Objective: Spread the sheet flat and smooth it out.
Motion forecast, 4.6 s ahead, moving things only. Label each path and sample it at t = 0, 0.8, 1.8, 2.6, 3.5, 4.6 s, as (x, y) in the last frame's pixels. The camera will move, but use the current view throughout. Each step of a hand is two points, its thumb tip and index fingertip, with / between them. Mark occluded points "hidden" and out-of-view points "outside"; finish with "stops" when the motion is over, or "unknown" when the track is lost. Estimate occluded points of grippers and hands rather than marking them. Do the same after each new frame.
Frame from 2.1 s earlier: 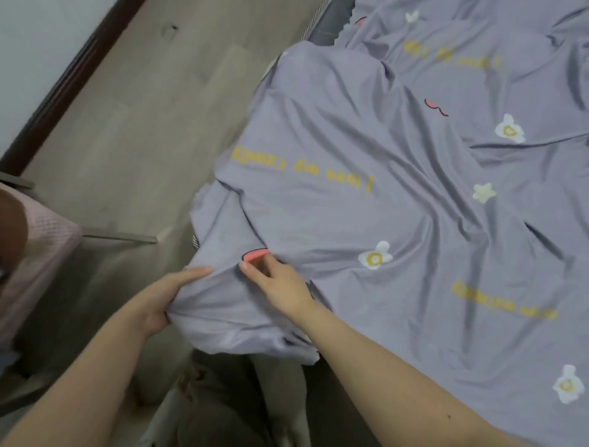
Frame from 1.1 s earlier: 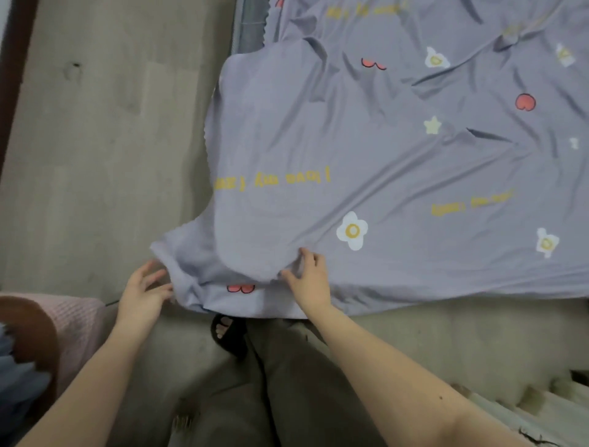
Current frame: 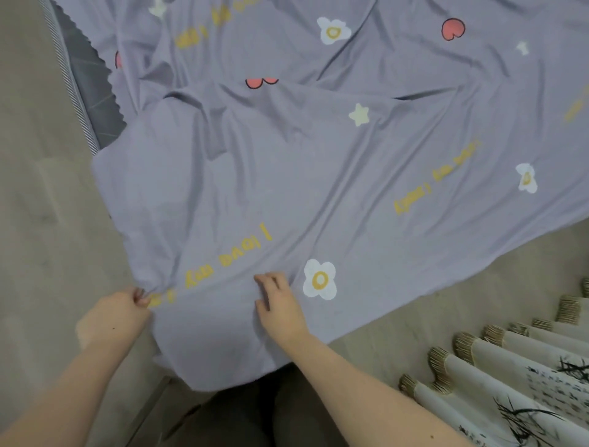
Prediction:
lavender patterned bed sheet: (331, 161) (288, 141) (240, 89) (242, 28) (220, 51) outside
left hand: (142, 300)/(138, 306) (134, 182)/(112, 145) (85, 214)/(99, 202) (42, 9)/(70, 58) outside outside
right hand: (261, 298)/(257, 275) (164, 249)/(196, 205) (164, 238)/(199, 188) (57, 46)/(71, 51) (49, 165)/(61, 159) outside

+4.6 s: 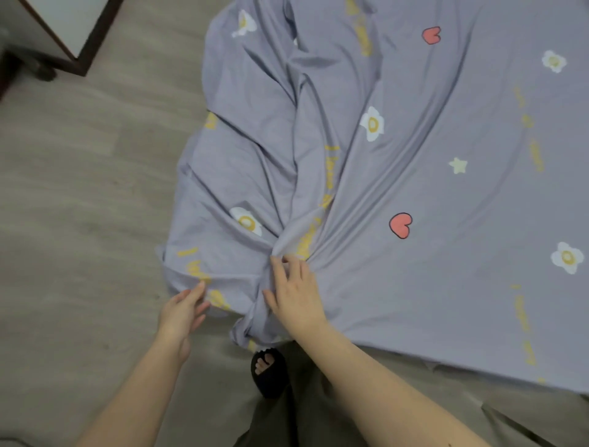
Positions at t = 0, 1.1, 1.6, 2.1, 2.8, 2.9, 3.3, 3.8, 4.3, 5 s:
lavender patterned bed sheet: (396, 180) (332, 161) (264, 150) (277, 130) (325, 120) (322, 118) (328, 111) (332, 93) (342, 80) (366, 44)
left hand: (203, 284)/(204, 285) (85, 245)/(77, 267) (47, 254)/(40, 260) (81, 232)/(100, 208) (182, 155)/(184, 157) (186, 143)/(190, 141) (214, 119)/(197, 115) (182, 112)/(173, 108) (188, 34)/(189, 38) outside
right hand: (264, 295)/(275, 262) (194, 244)/(229, 230) (169, 247)/(168, 250) (183, 205)/(194, 197) (189, 174)/(205, 179) (187, 178)/(190, 180) (150, 154)/(160, 149) (200, 106)/(226, 116) (226, 124)/(240, 130) (241, 67)/(253, 90)

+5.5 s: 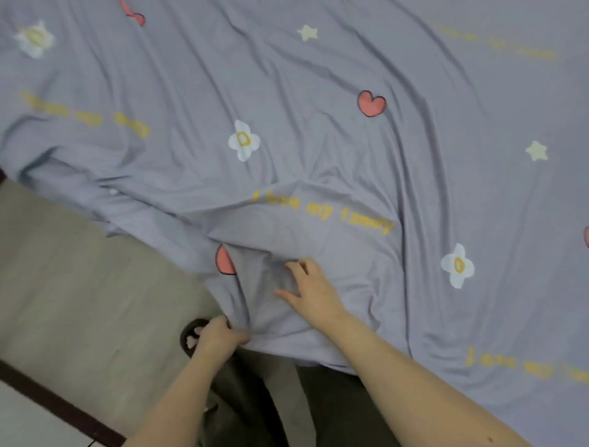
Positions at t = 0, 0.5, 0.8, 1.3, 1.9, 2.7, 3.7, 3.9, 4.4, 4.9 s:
lavender patterned bed sheet: (341, 170) (241, 125) (177, 91) (102, 50) (97, 10) (24, 6) (29, 13) (34, 19) (33, 19) (63, 32)
left hand: (252, 338)/(239, 331) (148, 239)/(155, 243) (66, 231)/(79, 232) outside outside outside outside outside outside outside
right hand: (277, 288)/(287, 262) (216, 267)/(225, 264) (128, 215)/(134, 198) (44, 169)/(53, 140) outside/(33, 78) outside outside outside outside (47, 191)/(69, 159)

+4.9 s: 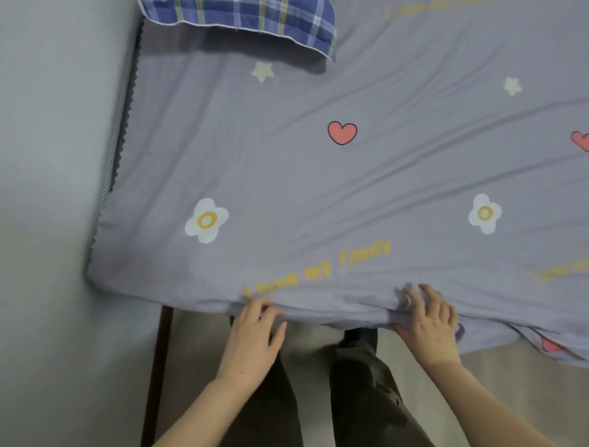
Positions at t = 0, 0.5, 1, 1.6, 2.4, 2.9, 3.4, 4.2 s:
lavender patterned bed sheet: (350, 175) (376, 182) (387, 196) (388, 197) (393, 202) (388, 201) (392, 203) (390, 221)
left hand: (285, 325)/(283, 317) (362, 315)/(354, 315) (353, 369)/(358, 370) (349, 339)/(340, 337) (336, 287)/(346, 288) (365, 317)/(349, 322) (337, 331)/(343, 330) (320, 354)/(318, 338)
right hand: (393, 330)/(408, 292) (445, 323)/(449, 313) (445, 345)/(441, 321) (447, 341)/(449, 346) (452, 322)/(450, 320) (414, 313)/(424, 275) (439, 350)/(441, 347) (422, 381)/(405, 364)

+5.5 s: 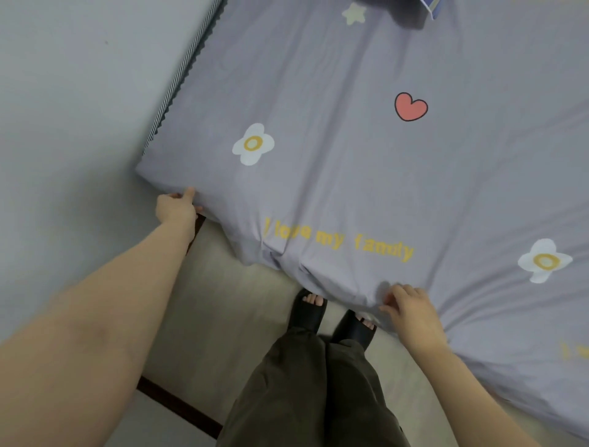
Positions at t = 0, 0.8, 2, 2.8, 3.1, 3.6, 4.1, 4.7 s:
lavender patterned bed sheet: (396, 175) (368, 163) (466, 189) outside outside outside outside outside
left hand: (191, 188)/(188, 196) (149, 172)/(148, 176) (393, 329)/(392, 295) (547, 388)/(535, 382) (550, 405)/(540, 398) outside outside outside
right hand: (382, 306)/(389, 304) (386, 309)/(389, 307) (440, 354)/(458, 311) outside outside outside outside outside

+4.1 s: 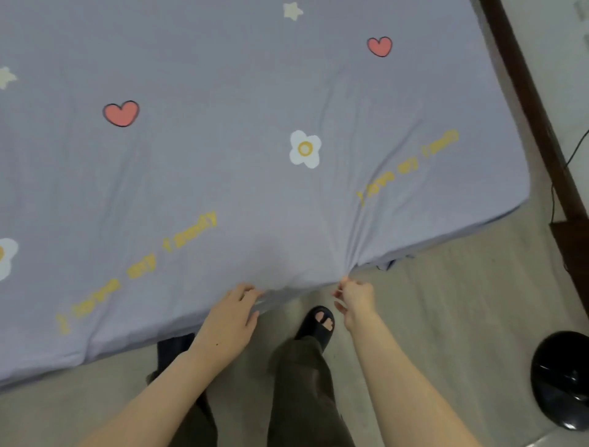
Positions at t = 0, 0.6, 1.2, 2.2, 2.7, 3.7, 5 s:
lavender patterned bed sheet: (244, 152) (326, 150) (325, 133) (407, 121) (398, 106) (365, 94) (360, 31)
left hand: (257, 307)/(265, 290) (348, 279)/(342, 245) (369, 274)/(364, 243) (461, 244)/(444, 218) (493, 238)/(477, 213) (441, 142)/(424, 122) (439, 73)/(414, 88)
right hand: (343, 281)/(345, 281) (411, 240)/(411, 244) (462, 220)/(458, 225) (501, 216)/(504, 215) (520, 204)/(525, 202) (514, 188)/(503, 160) (464, 29)/(442, 31)

